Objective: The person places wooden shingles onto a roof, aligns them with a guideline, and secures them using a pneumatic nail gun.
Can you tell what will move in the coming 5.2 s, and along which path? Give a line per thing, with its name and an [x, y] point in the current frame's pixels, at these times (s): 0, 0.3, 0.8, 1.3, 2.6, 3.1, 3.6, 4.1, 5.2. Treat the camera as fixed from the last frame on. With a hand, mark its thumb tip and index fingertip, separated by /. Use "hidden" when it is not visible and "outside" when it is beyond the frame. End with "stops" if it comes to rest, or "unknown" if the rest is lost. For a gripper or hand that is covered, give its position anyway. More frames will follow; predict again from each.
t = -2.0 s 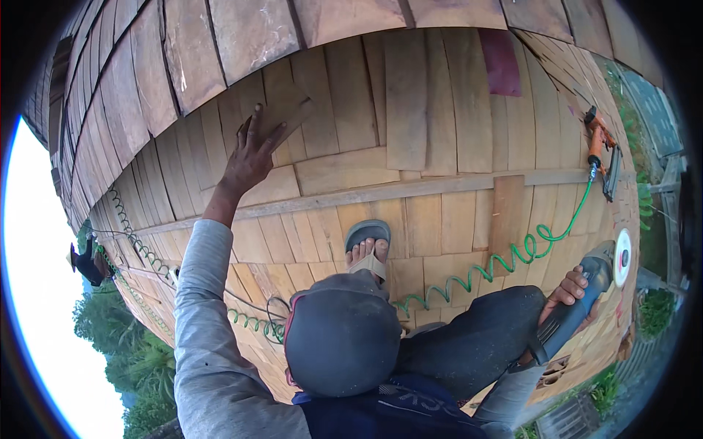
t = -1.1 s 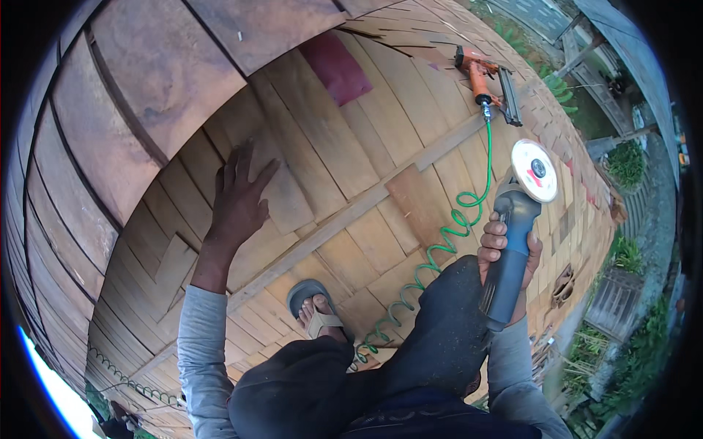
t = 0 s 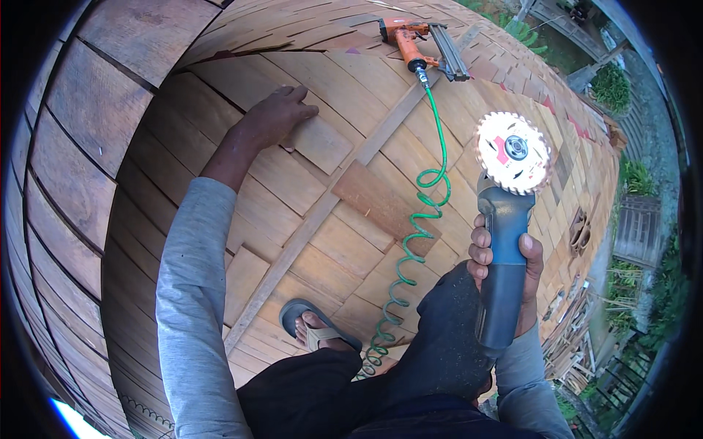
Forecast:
short wooden shingle: hidden hidden hidden hidden [169, 315] [244, 169] [331, 96] [334, 106] [330, 95]
long wooden shingle: [291, 119] [288, 117] [288, 127] [281, 129] [294, 118] stops
blue angle grinder with saw blade: [506, 234] [511, 233] [508, 234] [513, 233] [505, 220] [499, 237] [511, 242] [491, 239] [478, 222]
left hand: [286, 141]/[313, 108] [292, 146]/[315, 110] [305, 148]/[316, 118] [285, 139]/[295, 112] [183, 327]/[149, 321] [213, 123]/[198, 134] [329, 58]/[319, 55] [334, 68]/[327, 53] [297, 118]/[300, 95]
right hand: [530, 233]/[482, 216] [534, 234]/[488, 216] [531, 235]/[487, 217] [536, 229]/[490, 211] [527, 216]/[485, 200] [514, 232]/[473, 218] [525, 249]/[485, 229] [508, 241]/[466, 224] [490, 218]/[452, 210]

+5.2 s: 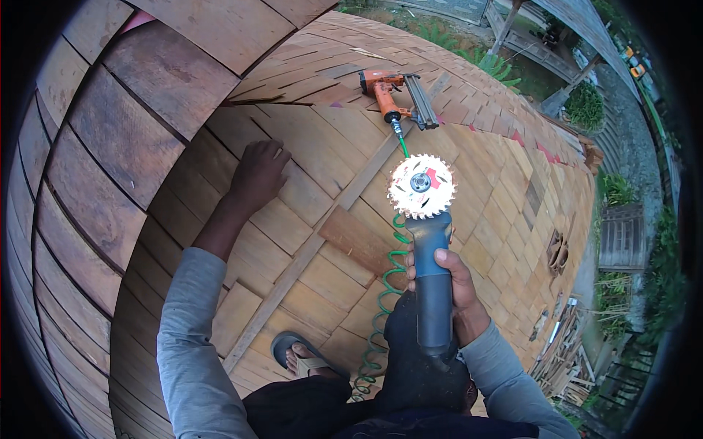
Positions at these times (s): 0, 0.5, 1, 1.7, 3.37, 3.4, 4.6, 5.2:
short wooden shingle: [311, 151] [338, 154] [328, 158] [329, 155] [333, 139] [332, 139] [333, 148] [322, 155]
long wooden shingle: [279, 176] [274, 184] [296, 188] stops
blue angle grinder with saw blade: [431, 255] [441, 252] [445, 261] [464, 264] [461, 265] [461, 265] [449, 260] [447, 258]
left hand: [283, 171]/[286, 151] [323, 165]/[332, 126] [312, 179]/[332, 133] [311, 176]/[342, 151] [323, 139]/[343, 126] [324, 138]/[343, 126] [323, 145]/[338, 138] [312, 156]/[332, 147]
right hand: [439, 249]/[410, 246] [448, 244]/[422, 240] [455, 255]/[427, 247] [475, 260]/[445, 250] [471, 262]/[441, 253] [472, 262]/[441, 253] [457, 254]/[431, 252] [455, 253]/[428, 255]

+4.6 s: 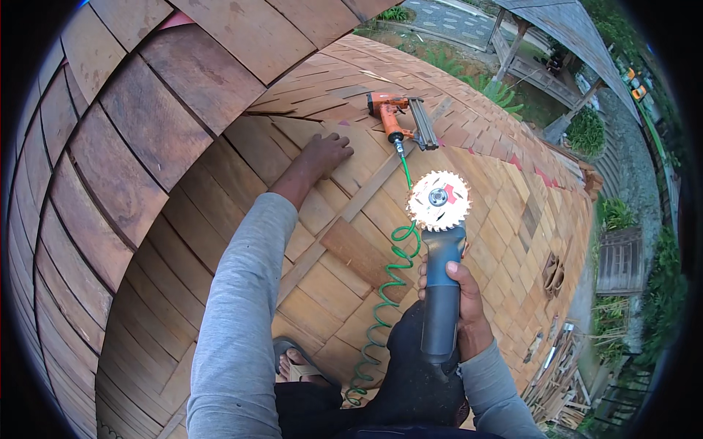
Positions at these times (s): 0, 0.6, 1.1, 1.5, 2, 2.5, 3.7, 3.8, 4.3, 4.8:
short wooden shingle: [339, 161] [328, 168] [315, 163] [315, 163] [315, 163] hidden hidden hidden hidden hidden
blue angle grinder with saw blade: [443, 267] [441, 265] [435, 265] [427, 257] [419, 243] [449, 274] [613, 388] hidden hidden hidden
left hand: [330, 158]/[345, 152] [319, 167]/[338, 160] [299, 165]/[322, 152] [237, 335]/[244, 283] [78, 345]/[77, 302] [116, 335]/[131, 318] unknown
right hand: [450, 261]/[427, 259] [448, 260]/[424, 262] [443, 256]/[420, 256] [435, 248]/[411, 248] [424, 236]/[404, 235] [449, 265]/[438, 276] [601, 413]/[601, 402] outside/[583, 433] outside outside

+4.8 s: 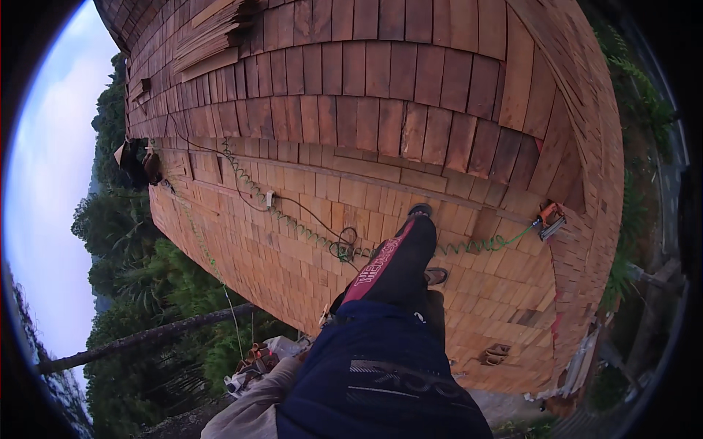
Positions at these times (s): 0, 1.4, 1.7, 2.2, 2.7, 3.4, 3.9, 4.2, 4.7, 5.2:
blue angle grinder with saw blade: hidden [468, 252] [459, 252] [413, 204] [336, 133] [308, 122] [214, 33] [200, 13] [216, 9] [220, 11]
black power cord: [347, 244] [260, 314] [181, 310] [202, 228] [188, 224] [201, 273] [257, 220] [282, 210] [278, 205] [306, 66]
left hand: [327, 335]/[324, 340] [229, 303]/[238, 293] [142, 328]/[140, 300] [139, 207]/[147, 192] [123, 170]/[132, 172] [123, 214]/[129, 224] [157, 174]/[160, 173] [161, 151]/[168, 145] [147, 139]/[165, 128] [133, 101]/[147, 84]
right hand: [403, 355]/[407, 355] [486, 259]/[462, 249] [467, 260]/[451, 262] [420, 216]/[413, 226] [335, 160]/[344, 164] [315, 142]/[324, 143] [242, 38]/[237, 20] [225, 12]/[218, 0] [237, 8]/outside [218, 101]/[225, 104]

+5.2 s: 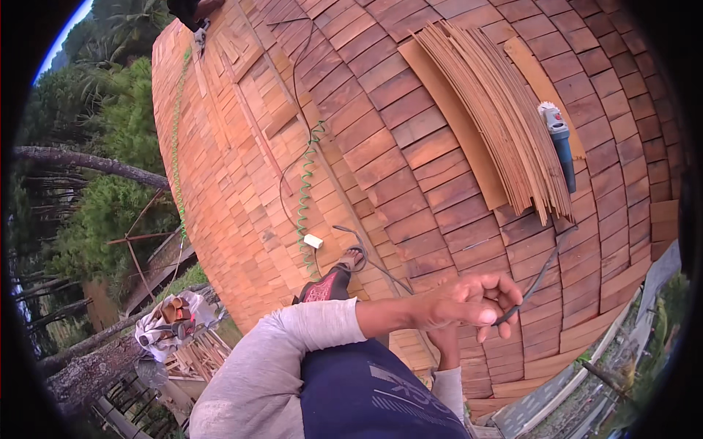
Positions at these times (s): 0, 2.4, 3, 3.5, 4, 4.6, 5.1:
black power cord: [501, 318] hidden [530, 338] [499, 377] [518, 398] [523, 290] [603, 224]
white extension socket: [313, 241] [313, 241] [373, 276] [375, 296] [405, 255] [322, 130] [580, 55]
left hand: [489, 321]/[515, 303] [449, 327]/[453, 290] [549, 343]/[527, 368] [501, 376]/[516, 348] [419, 320]/[426, 303] [336, 107]/[337, 96] [598, 101]/[604, 100]

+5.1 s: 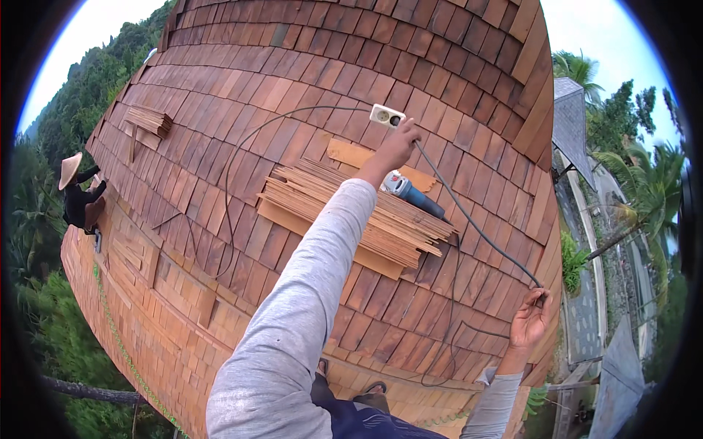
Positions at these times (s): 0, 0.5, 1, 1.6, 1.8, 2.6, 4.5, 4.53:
black power cord: [476, 226] [503, 289] [471, 326] [511, 89] [468, 79] [420, 186] stops
white extension socket: [387, 116] [409, 174] stops
left hand: [416, 147]/[420, 140] [410, 327]/[412, 312] [326, 334]/[322, 324] unknown
right hand: [551, 298]/[545, 290] [534, 311]/[525, 299] [494, 334]/[486, 328] [419, 205]/[420, 204] [413, 195]/[414, 196] [396, 323]/[404, 318] outside outside

